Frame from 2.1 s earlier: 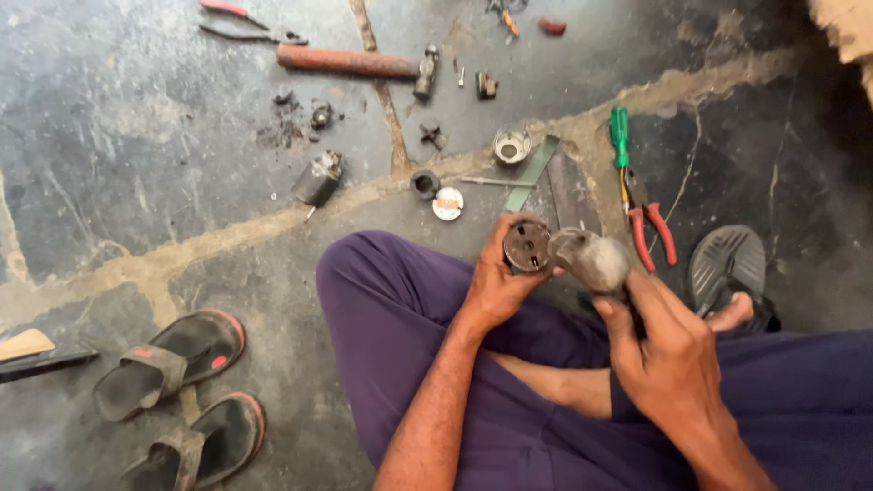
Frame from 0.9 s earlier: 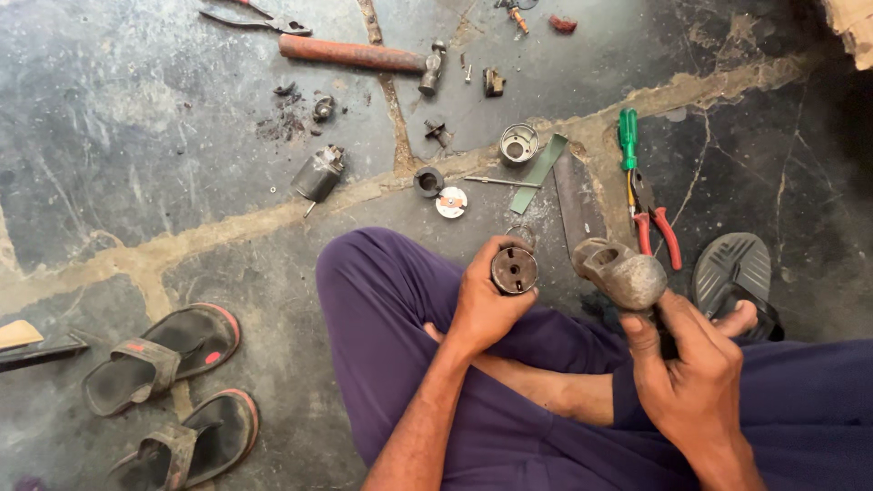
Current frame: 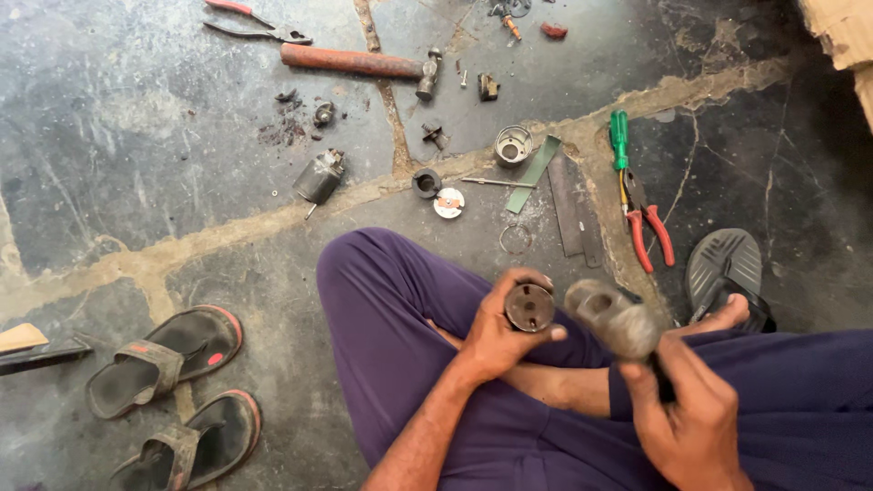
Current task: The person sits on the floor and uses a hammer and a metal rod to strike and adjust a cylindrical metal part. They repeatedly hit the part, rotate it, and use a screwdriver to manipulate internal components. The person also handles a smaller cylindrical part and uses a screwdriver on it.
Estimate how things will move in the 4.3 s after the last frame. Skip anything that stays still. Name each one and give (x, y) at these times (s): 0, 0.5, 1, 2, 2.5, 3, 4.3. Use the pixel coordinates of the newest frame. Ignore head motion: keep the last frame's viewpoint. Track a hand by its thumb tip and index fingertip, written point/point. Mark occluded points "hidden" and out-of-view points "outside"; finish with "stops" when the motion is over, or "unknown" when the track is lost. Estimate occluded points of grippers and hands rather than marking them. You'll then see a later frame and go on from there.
cylindrical metal housing: (528, 307) (550, 316) (516, 215) (532, 272) (535, 257) (482, 237) (518, 225)
dark-handled hammer: (621, 327) (661, 361) (705, 297) (617, 295) (631, 287) (572, 202) (616, 222)
left hand: (565, 335)/(546, 285) (583, 345)/(570, 298) (547, 250)/(540, 204) (546, 293)/(546, 252) (554, 283)/(553, 242) (507, 260)/(496, 227) (491, 200)/(537, 214)
right hand: (629, 357)/(644, 333) (664, 385)/(686, 360) (708, 331)/(720, 317) (629, 327)/(647, 309) (638, 322)/(648, 302) (579, 230)/(597, 198) (549, 282)/(560, 268)

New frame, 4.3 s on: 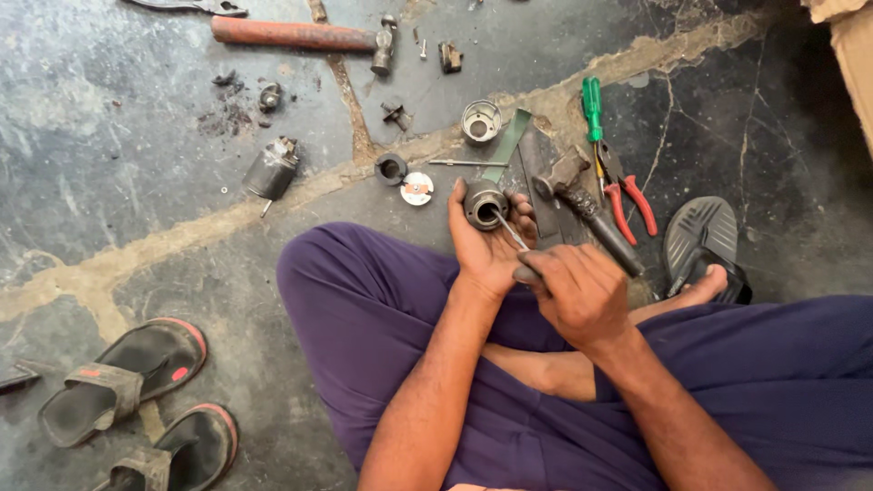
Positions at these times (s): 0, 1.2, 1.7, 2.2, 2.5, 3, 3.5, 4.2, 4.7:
cylindrical metal housing: (486, 209) (490, 206) (486, 205) (484, 202) (481, 199) (480, 198) (491, 198) (518, 205) (509, 192)
dark-handled hammer: (584, 207) (584, 207) (584, 207) (591, 184) (614, 260) (711, 412) (639, 290) (541, 263) (556, 312)
long thin metal rod: (510, 230) (532, 226) (538, 217) (537, 214) (538, 208) (536, 206) (561, 223) (569, 216) (552, 202)
left hand: (456, 183)/(504, 196) (453, 195)/(506, 195) (449, 196)/(501, 189) (449, 198)/(504, 191) (447, 194)/(503, 179) (447, 186)/(507, 170) (451, 186)/(515, 160) (477, 188)/(537, 186) (471, 180)/(518, 181)
right hand: (520, 268)/(530, 253) (622, 180)/(643, 150) (622, 190)/(662, 156) (615, 202)/(640, 182) (635, 275)/(644, 258) (590, 272)/(611, 253) (641, 305)/(670, 271) (555, 257)/(571, 240) (582, 305)/(629, 252)

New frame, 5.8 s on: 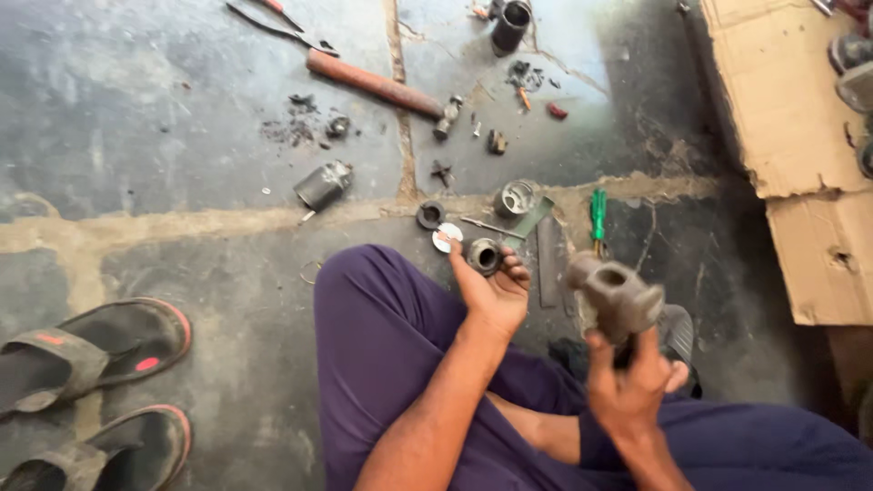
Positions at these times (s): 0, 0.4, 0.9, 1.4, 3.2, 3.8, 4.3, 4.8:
cylindrical metal housing: (484, 255) (489, 250) (509, 246) (515, 256) (497, 258) (501, 263) (497, 263) (493, 253)
dark-handled hammer: (617, 300) (582, 257) (558, 249) (553, 253) (553, 253) (553, 253) (553, 253) (560, 271)
long thin metal rod: (561, 292) (613, 308) stops
left hand: (453, 239)/(500, 251) (488, 234)/(495, 239) (528, 235)/(499, 214) (523, 238)/(497, 217) (471, 234)/(513, 247) (468, 243)/(513, 253) (466, 248)/(509, 253) (461, 233)/(509, 241)
right hand: (592, 331)/(621, 307) (580, 281)/(599, 256) (572, 274)/(585, 261) (638, 140)/(639, 107) unknown

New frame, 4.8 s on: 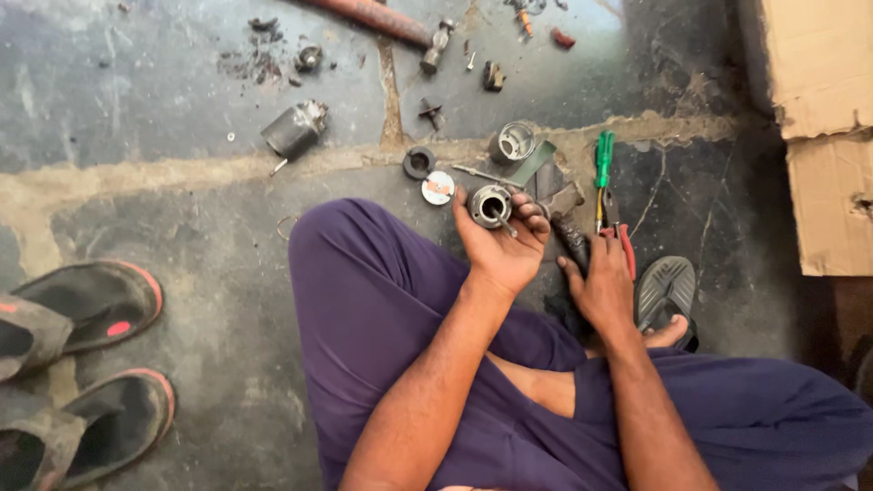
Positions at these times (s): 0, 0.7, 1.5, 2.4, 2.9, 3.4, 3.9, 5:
cylindrical metal housing: (491, 206) (487, 214) (483, 210) (509, 221) (510, 244) (485, 237) stops
dark-handled hammer: (563, 225) (701, 268) (683, 388) (594, 200) (566, 197) (566, 216) stops
metal punch rod: (505, 224) (509, 228) (504, 234) (473, 187) (489, 195) stops
copper coil: hidden hidden hidden (446, 160) (453, 186) stops
black plastic spool: (419, 162) (419, 162) (419, 162) (419, 162) (419, 162) (324, 101) (404, 134) (404, 156)
left hand: (455, 184)/(508, 194) (450, 201)/(503, 209) (445, 190)/(518, 185) (533, 229)/(486, 206) (532, 270)/(497, 223) (324, 119)/(312, 60) (390, 148)/(401, 92) (394, 168)/(395, 126)
right hand: (564, 254)/(596, 226) (641, 310)/(663, 285) (606, 345)/(630, 323) (586, 222)/(609, 193) (559, 227)/(584, 207) (555, 222)/(588, 198) (549, 225)/(582, 200) (542, 240)/(580, 211)

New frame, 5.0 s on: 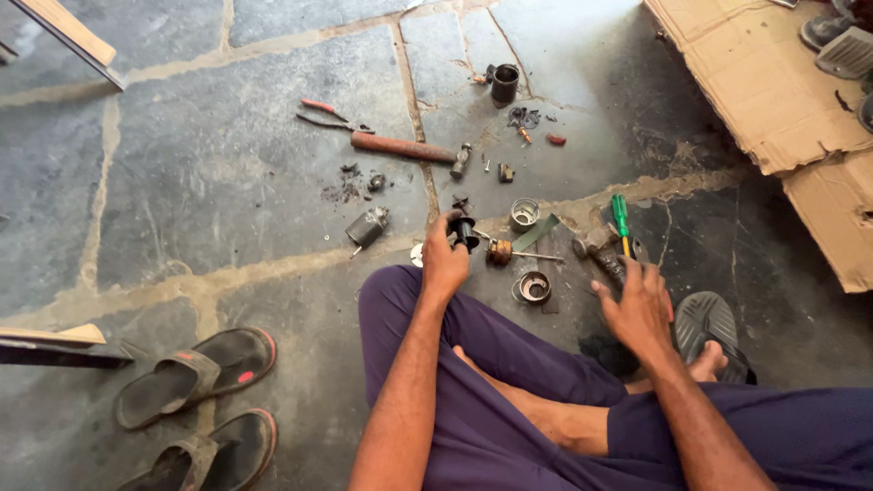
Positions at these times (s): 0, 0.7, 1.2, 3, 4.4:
black plastic spool: (464, 233) (486, 247) (514, 273) hidden hidden
left hand: (458, 243)/(455, 214) (483, 258)/(477, 225) (506, 292)/(505, 245) (413, 251)/(407, 244) (481, 258)/(491, 226)
right hand: (595, 286)/(625, 256) (529, 298)/(550, 252) (518, 283)/(527, 252) (708, 260)/(703, 252) (644, 248)/(622, 250)

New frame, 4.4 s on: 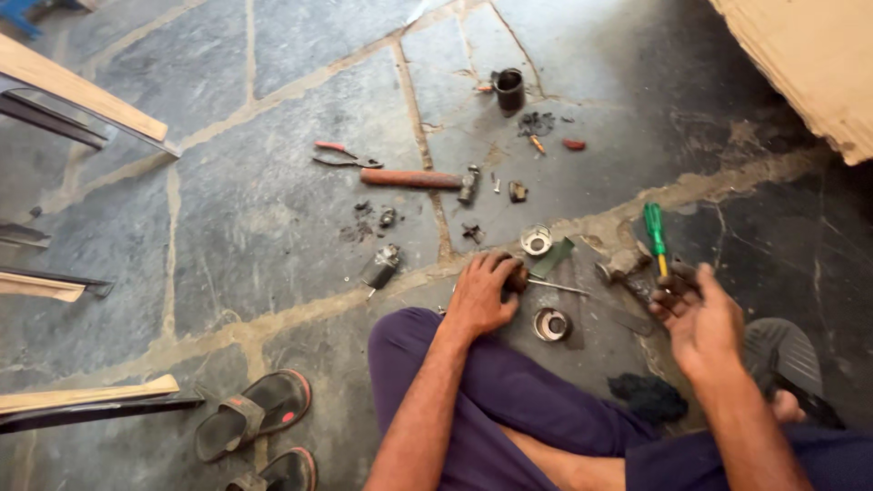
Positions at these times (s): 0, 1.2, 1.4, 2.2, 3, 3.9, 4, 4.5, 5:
metal punch rod: (557, 286) hidden hidden (463, 308) (522, 263) stops
copper coil: (514, 277) (465, 298) (465, 295) (465, 287) (531, 297) (568, 312) (569, 313) (571, 318) (496, 270)
left hand: (508, 294)/(515, 260) outside/(28, 277) outside (310, 258)/(334, 259) (553, 323)/(540, 272) (581, 345)/(573, 287) (579, 345)/(576, 288) (576, 345)/(581, 292) (503, 280)/(507, 264)
right hand: (708, 268)/(680, 271) (511, 243)/(519, 217) (501, 243)/(509, 218) (482, 266)/(488, 242) (602, 332)/(611, 304) (593, 329)/(599, 305) (588, 332)/(599, 307) (590, 337)/(598, 314) (600, 342)/(601, 318)

